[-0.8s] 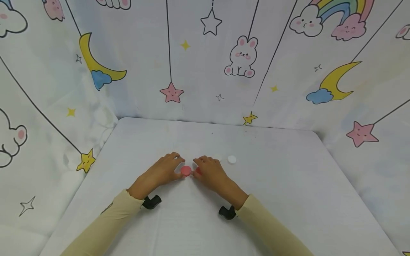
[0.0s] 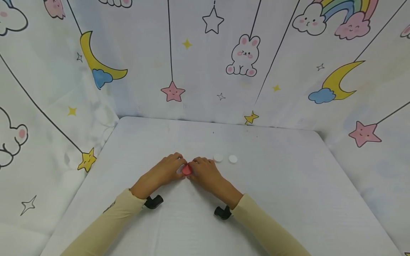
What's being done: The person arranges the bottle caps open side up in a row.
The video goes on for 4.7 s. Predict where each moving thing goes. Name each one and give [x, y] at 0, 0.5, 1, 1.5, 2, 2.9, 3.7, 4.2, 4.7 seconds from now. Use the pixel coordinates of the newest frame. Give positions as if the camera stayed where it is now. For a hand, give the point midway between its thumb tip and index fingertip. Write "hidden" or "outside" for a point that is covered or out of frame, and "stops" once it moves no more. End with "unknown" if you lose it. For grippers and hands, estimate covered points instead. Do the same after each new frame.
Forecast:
red bottle cap: [186, 170] [187, 170] [186, 169] [188, 165] [190, 165] [187, 158] [188, 161] [186, 166] [185, 168]
left hand: [186, 172] [186, 172] [186, 171] [187, 167] [189, 168] [184, 159] [187, 160] [186, 167] [185, 169]
right hand: [189, 172] [189, 172] [189, 171] [191, 168] [192, 167] [189, 162] [191, 164] [189, 168] [188, 170]

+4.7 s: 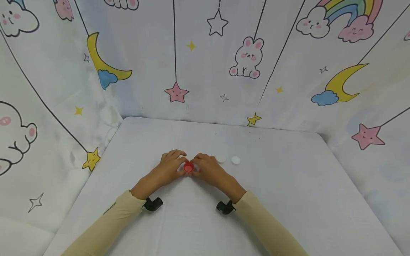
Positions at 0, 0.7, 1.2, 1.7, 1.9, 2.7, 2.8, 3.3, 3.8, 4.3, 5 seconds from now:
left hand: [188, 170] [187, 171] [189, 169] [198, 169] [201, 170] [205, 173] [204, 173] [205, 173] [205, 172] [204, 166] [205, 169]
right hand: [191, 170] [190, 171] [193, 170] [204, 169] [207, 170] [207, 174] [207, 174] [208, 173] [207, 172] stops

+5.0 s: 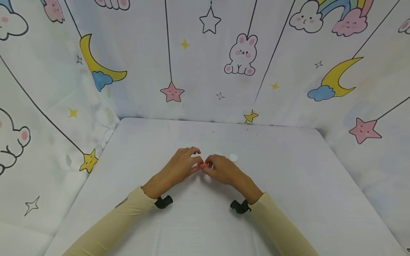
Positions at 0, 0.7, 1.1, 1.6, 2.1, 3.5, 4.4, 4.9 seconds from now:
left hand: [202, 167] [201, 162] [201, 160] [203, 159] [204, 165] [203, 170] [209, 161] [216, 156]
right hand: [205, 168] [204, 165] [204, 164] [206, 165] [207, 167] [205, 172] [214, 164] [221, 158]

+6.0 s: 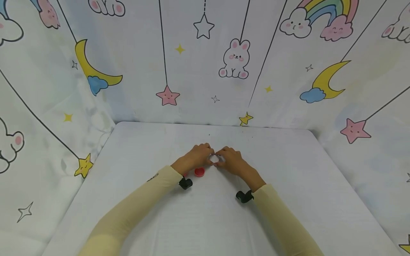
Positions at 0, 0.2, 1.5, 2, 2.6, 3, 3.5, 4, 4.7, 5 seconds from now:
white bottle cap: [215, 159] [214, 159] [216, 157] [216, 157] [214, 153] [214, 155] [215, 159] [215, 163] [215, 171] [215, 171]
left hand: [215, 160] [215, 160] [215, 160] [215, 159] [213, 154] [212, 154] [214, 157] [215, 164] [215, 173] [215, 173]
right hand: [216, 161] [216, 161] [216, 160] [217, 158] [216, 157] [217, 159] [219, 162] [219, 166] [217, 174] [217, 174]

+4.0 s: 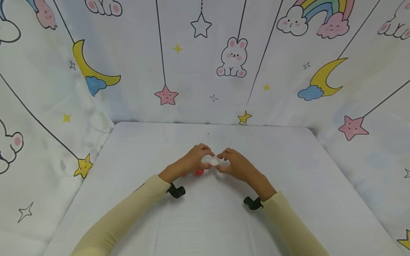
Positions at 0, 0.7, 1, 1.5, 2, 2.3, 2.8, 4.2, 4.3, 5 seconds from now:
white bottle cap: [214, 161] [214, 169] stops
left hand: [214, 163] [214, 171] [214, 172] [214, 173] [215, 169] [220, 162] [227, 159] [229, 159] stops
right hand: [218, 165] [216, 172] [216, 173] [217, 173] [219, 169] [227, 160] [232, 159] stops

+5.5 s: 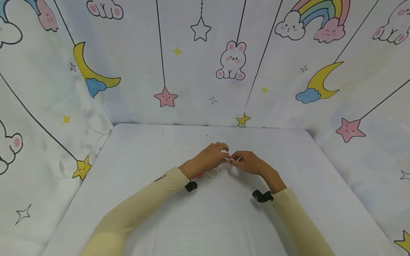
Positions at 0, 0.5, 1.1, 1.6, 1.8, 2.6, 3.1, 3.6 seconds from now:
white bottle cap: [229, 158] [230, 154] [229, 153] [227, 155] [228, 156] [229, 166] [229, 171] [229, 171]
left hand: [229, 161] [229, 155] [226, 152] [225, 153] [227, 154] [230, 167] [230, 172] [230, 173]
right hand: [231, 162] [232, 157] [230, 157] [230, 158] [230, 160] [232, 169] [232, 174] [231, 175]

